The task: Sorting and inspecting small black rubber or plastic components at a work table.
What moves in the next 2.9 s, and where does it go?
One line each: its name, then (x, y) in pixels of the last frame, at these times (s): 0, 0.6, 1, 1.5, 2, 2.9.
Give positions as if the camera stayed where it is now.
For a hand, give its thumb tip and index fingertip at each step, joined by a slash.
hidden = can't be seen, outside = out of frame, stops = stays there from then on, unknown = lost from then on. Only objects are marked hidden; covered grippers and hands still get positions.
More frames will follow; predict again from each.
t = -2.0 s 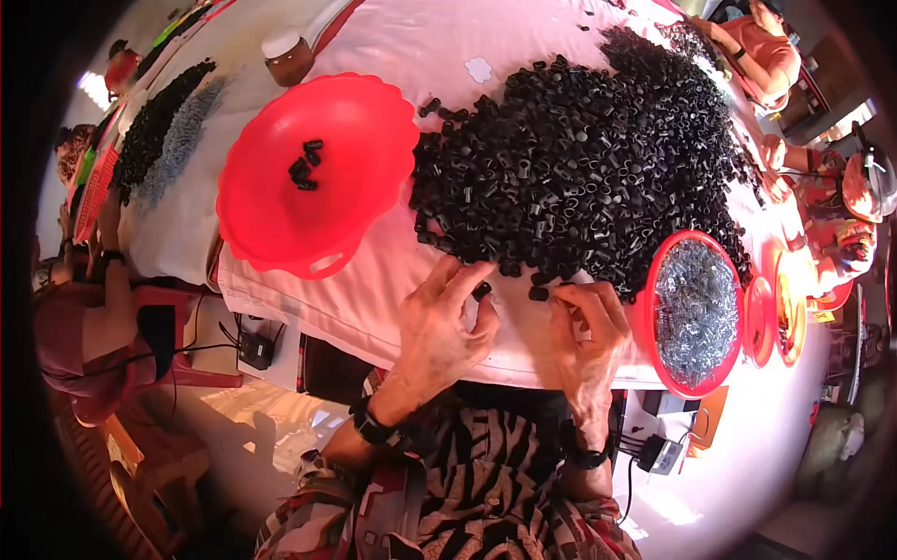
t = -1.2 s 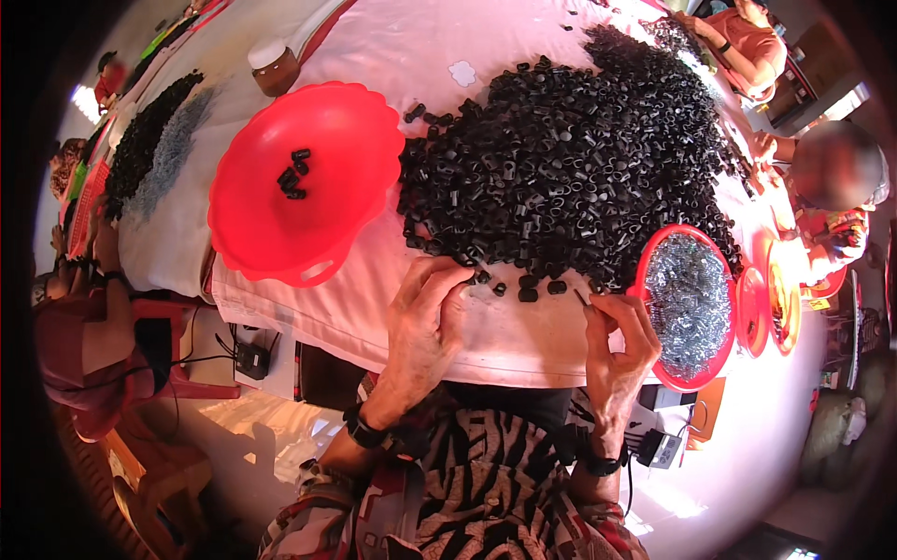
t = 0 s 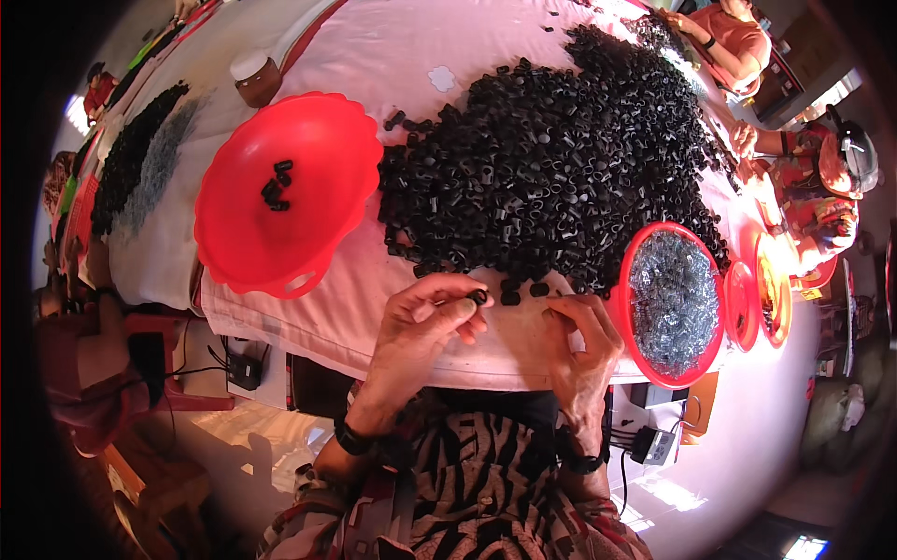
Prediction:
small black plastic shell: (476, 297) (476, 298) (478, 299) (500, 314) (510, 317) (448, 275)
left hand: (467, 304)/(479, 287) (460, 300)/(475, 290) (462, 303)/(476, 290) (492, 321)/(502, 303) (497, 326)/(503, 310) (436, 286)/(447, 264)
right hand: (558, 316)/(554, 303) (657, 309)/(658, 298) (637, 310)/(632, 295) (638, 309)/(635, 296) (527, 315)/(530, 303) (537, 318)/(534, 304)

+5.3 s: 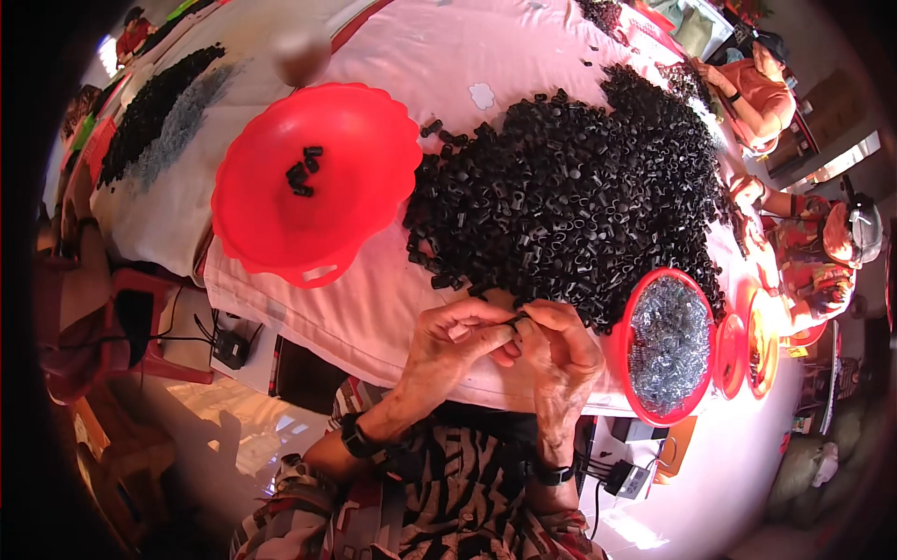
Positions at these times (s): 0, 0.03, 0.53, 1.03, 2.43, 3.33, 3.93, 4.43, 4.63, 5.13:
small black plastic shell: hidden hidden hidden hidden hidden (475, 292) (481, 309) (480, 322) (487, 325) (505, 342)
left hand: (507, 331)/(514, 321) (507, 330)/(515, 320) (507, 322)/(513, 319) (503, 326)/(508, 323) (386, 271)/(381, 253) (457, 298)/(475, 279) (474, 321)/(485, 294) (475, 336)/(487, 311) (483, 344)/(488, 316) (491, 356)/(496, 328)
right hand: (525, 328)/(531, 312) (525, 328)/(529, 312) (505, 339)/(530, 307) (503, 335)/(525, 312) (556, 346)/(562, 329) (635, 356)/(639, 349) (634, 363)/(635, 348) (648, 353)/(647, 336) (646, 353)/(651, 335) (524, 346)/(534, 332)

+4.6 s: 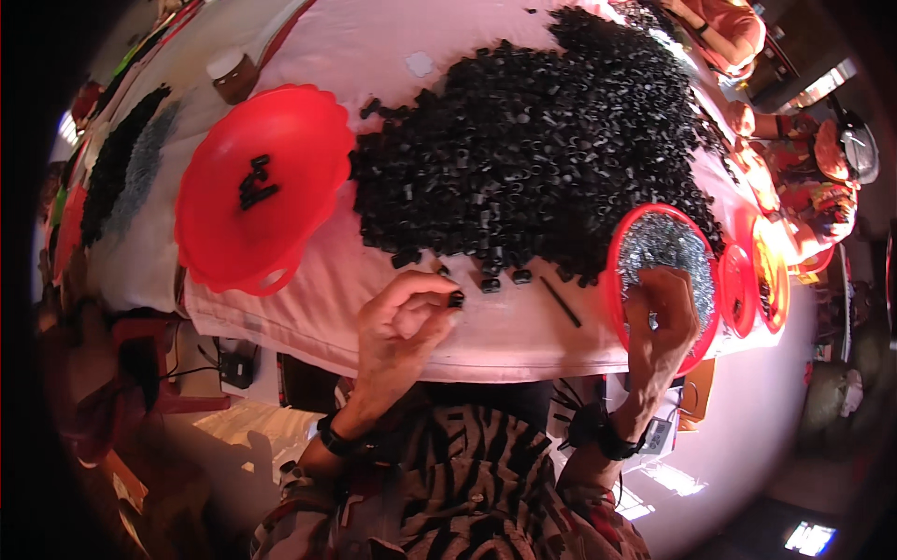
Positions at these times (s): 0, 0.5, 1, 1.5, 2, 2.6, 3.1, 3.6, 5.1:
small black plastic shell: (455, 298) (478, 313) (472, 308) (480, 316) (474, 313) (406, 272) (410, 273) (414, 277) (483, 299)
small black plastic insert: hidden (443, 272) (443, 272) (443, 272) (443, 272) (443, 272) (442, 272) (450, 298) (489, 292)
left hand: (455, 318)/(453, 289) (466, 330)/(465, 299) (466, 325)/(466, 297) (469, 333)/(474, 308) (467, 329)/(471, 300) (401, 288)/(404, 259) (406, 287)/(407, 260) (410, 292)/(409, 264) (474, 310)/(479, 293)
right hand: (639, 300)/(641, 279) (496, 314)/(503, 297) (490, 316)/(490, 304) (494, 319)/(500, 308) (492, 329)/(492, 309) (513, 303)/(511, 285) (457, 280)/(459, 273) (465, 315)/(461, 300) (495, 301)/(499, 289)

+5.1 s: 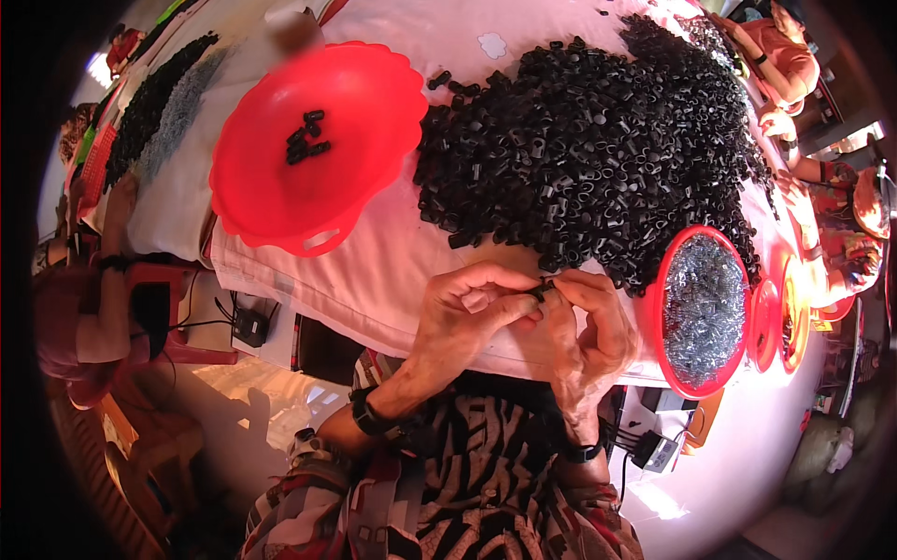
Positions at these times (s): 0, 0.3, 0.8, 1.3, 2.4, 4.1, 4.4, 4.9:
small black plastic shell: hidden hidden hidden hidden hidden (453, 242) (476, 255) (474, 264)
left hand: (526, 301)/(534, 285) (526, 292)/(530, 275) (526, 298)/(529, 279) (530, 296)/(534, 283) (528, 290)/(526, 288) (457, 255)/(456, 238) (468, 263)/(474, 245) (469, 273)/(472, 252)
right hand: (551, 295)/(558, 284) (548, 283)/(557, 276) (548, 285)/(558, 283) (544, 290)/(555, 274) (528, 301)/(544, 282) (627, 312)/(633, 303) (559, 304)/(557, 284) (535, 279)/(526, 233)

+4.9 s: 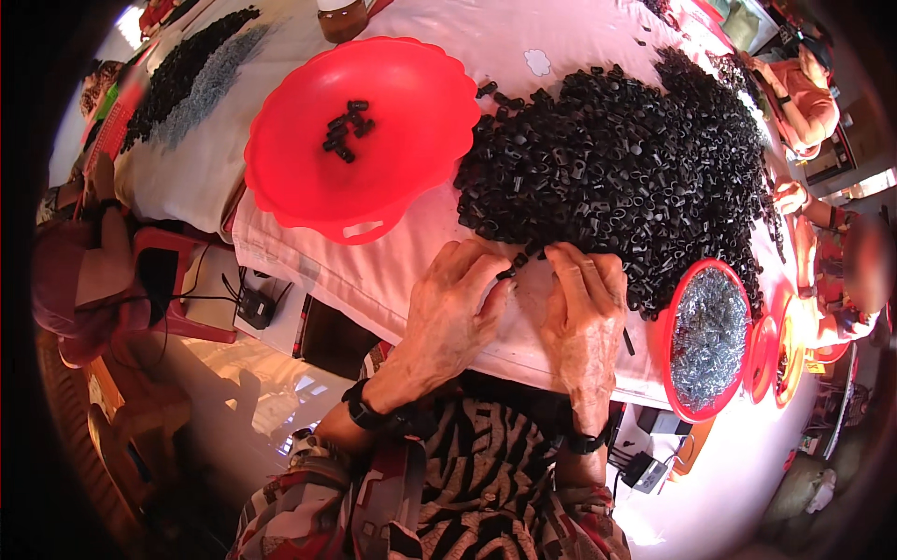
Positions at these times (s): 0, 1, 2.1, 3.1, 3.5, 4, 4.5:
small black plastic shell: (505, 274) (498, 275) (502, 264) (520, 281) (521, 282) (539, 285) (525, 292)
left hand: (497, 282)/(505, 263) (489, 283)/(500, 262) (486, 277)/(511, 252) (512, 292)/(525, 269) (516, 298)/(524, 269) (533, 299)/(540, 274) (519, 307)/(528, 285)
right hand: (559, 295)/(558, 251) (537, 317)/(539, 296) (754, 380)/(763, 370) (624, 338)/(628, 328) (622, 330)/(626, 320) (693, 349)/(700, 340) (675, 348)/(681, 338)

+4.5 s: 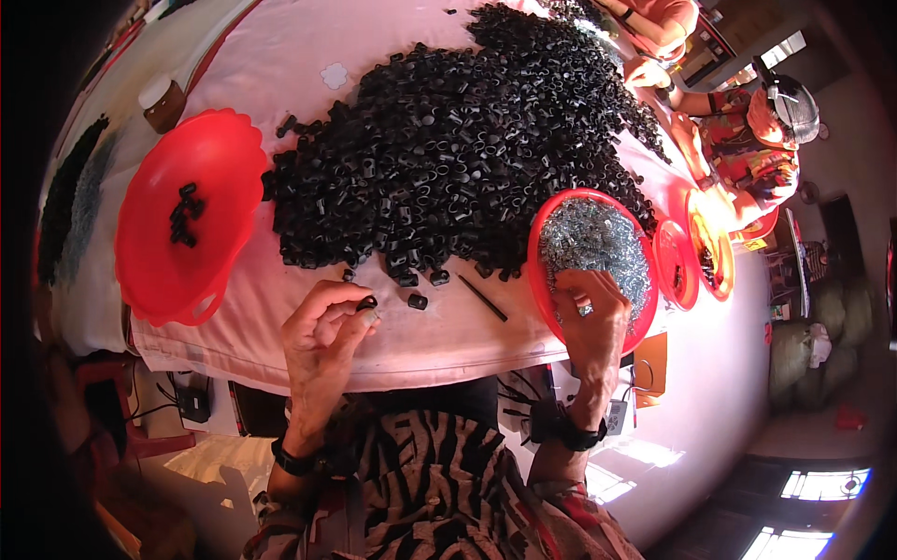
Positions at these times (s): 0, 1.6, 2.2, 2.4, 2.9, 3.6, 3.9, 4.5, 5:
small black plastic shell: (367, 302) (404, 312) (399, 310) (396, 310) (383, 304) (363, 289) (361, 289) (347, 287) (341, 285)
left hand: (369, 318)/(367, 295) (395, 328)/(392, 302) (394, 326)/(394, 301) (392, 326)/(393, 303) (383, 321)/(375, 302) (362, 306)/(360, 282) (359, 304)/(359, 279) (348, 301)/(346, 279) (341, 300)/(337, 272)
right hand: (561, 294)/(563, 282) (437, 316)/(432, 289) (416, 316)/(413, 296) (407, 320)/(408, 301) (449, 302)/(451, 285) (440, 282)/(439, 273) (408, 284)/(414, 267) (393, 292)/(394, 276) (395, 285)/(389, 265)

